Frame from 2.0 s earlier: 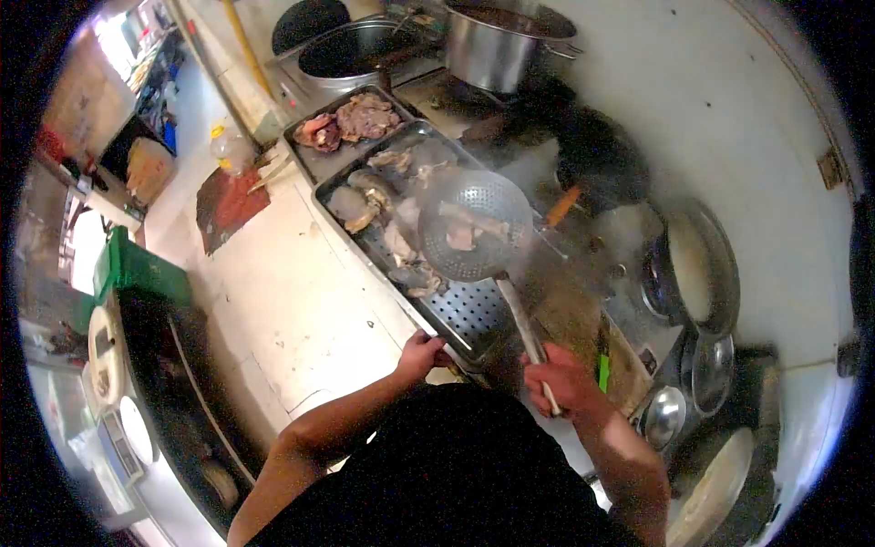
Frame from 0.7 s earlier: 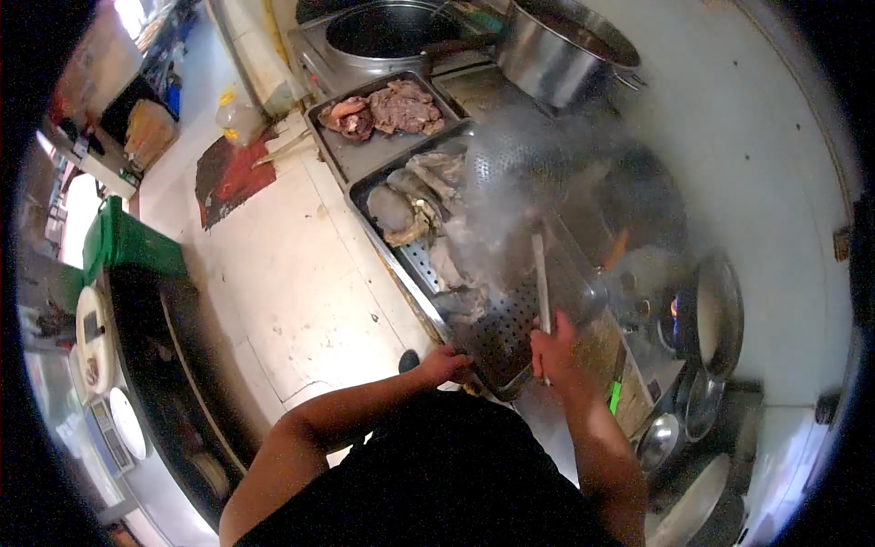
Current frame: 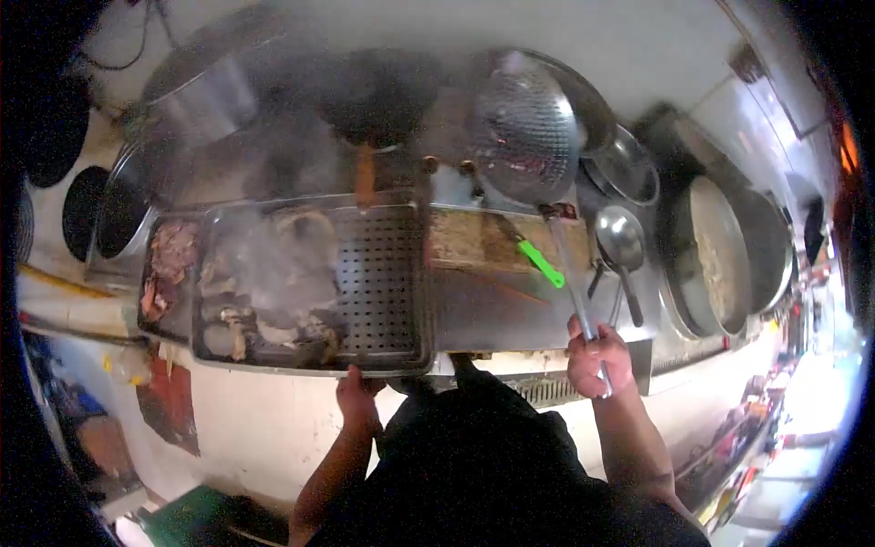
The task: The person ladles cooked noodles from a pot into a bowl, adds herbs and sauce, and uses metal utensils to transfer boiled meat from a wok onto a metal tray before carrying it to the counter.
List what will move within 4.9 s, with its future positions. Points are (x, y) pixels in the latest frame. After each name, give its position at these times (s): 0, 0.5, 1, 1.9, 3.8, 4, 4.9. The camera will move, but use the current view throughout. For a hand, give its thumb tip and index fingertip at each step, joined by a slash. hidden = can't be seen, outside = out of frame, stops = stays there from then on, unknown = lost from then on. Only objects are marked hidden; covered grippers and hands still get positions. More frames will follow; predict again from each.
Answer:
long-handled metal skimmer: (526, 139) (686, 209) (667, 193) (638, 175) outside stops
left hand: (353, 367)/(363, 367) (371, 368)/(376, 362) (349, 371)/(354, 358) (376, 365)/(367, 365) (375, 369)/(379, 374) (368, 385)/(372, 386) (201, 313)/(208, 317)
right hand: (593, 348)/(575, 331) (670, 290)/(667, 286) (661, 257)/(661, 262) (652, 229)/(650, 232) (504, 284)/(491, 286) (427, 307)/(419, 311) (433, 297)/(437, 294)

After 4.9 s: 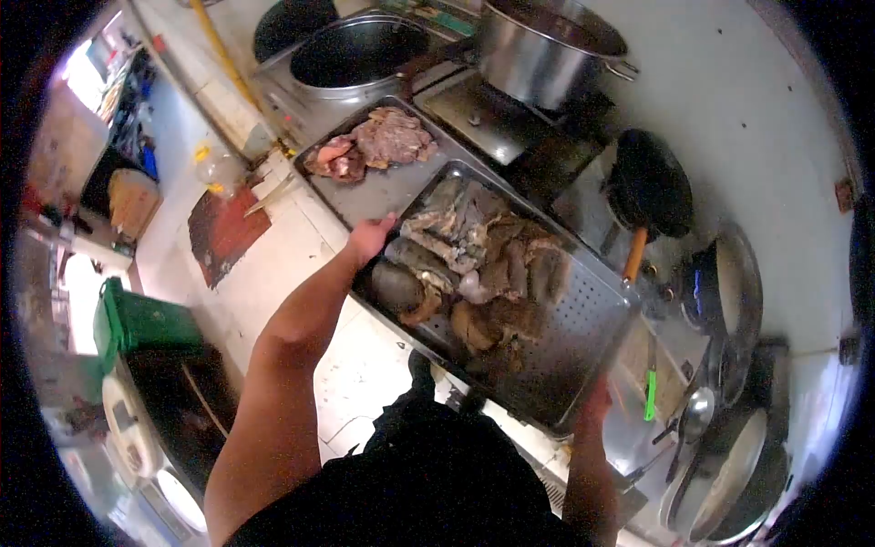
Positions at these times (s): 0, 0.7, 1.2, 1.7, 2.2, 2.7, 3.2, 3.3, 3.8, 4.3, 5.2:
perforated steel tray: (495, 294) (400, 343) (365, 320) (366, 313) (355, 273) (355, 273) hidden hidden hidden hidden hidden
solid metal tray with reddish meat: (390, 175) (390, 175) (390, 175) (390, 175) (390, 175) (390, 175) (390, 175) (390, 175) outside outside outside
left hand: (393, 221)/(387, 226) (340, 457)/(354, 450) (404, 473)/(413, 454) (450, 446)/(446, 429) (424, 224)/(413, 231) (576, 68)/(566, 68) (570, 31)/(563, 32) (566, 18)/(557, 20) outside outside outside
right hand: (595, 374)/(591, 372) (527, 196)/(511, 203) (356, 147)/(360, 154) (329, 164)/(330, 168) (506, 109)/(506, 111) (624, 97)/(625, 101) (638, 76)/(635, 76) (634, 63)/(632, 66) (596, 23)/(595, 28) (595, 13)/(597, 17) (643, 10)/(642, 14)

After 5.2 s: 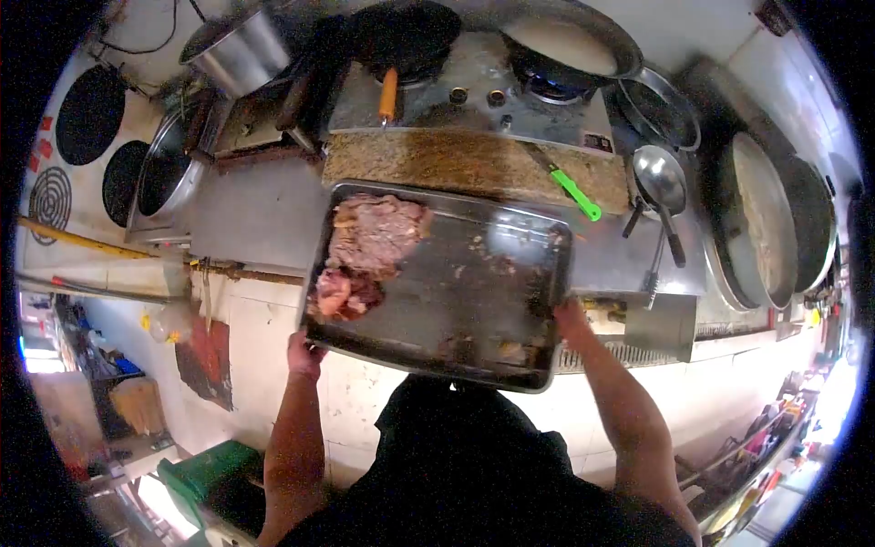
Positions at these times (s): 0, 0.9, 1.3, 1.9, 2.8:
solid metal tray with reddish meat: (437, 284) (535, 277) (526, 276) (534, 268) (520, 278)
pinkish slab of meat: hidden (504, 239) (501, 216) (601, 60) hidden
left hand: (302, 329)/(308, 327) (426, 339)/(439, 348) stops
right hand: (554, 303)/(552, 301) (499, 233)/(507, 224) (505, 207)/(509, 200) (617, 35)/(618, 39) (482, 239)/(478, 219)

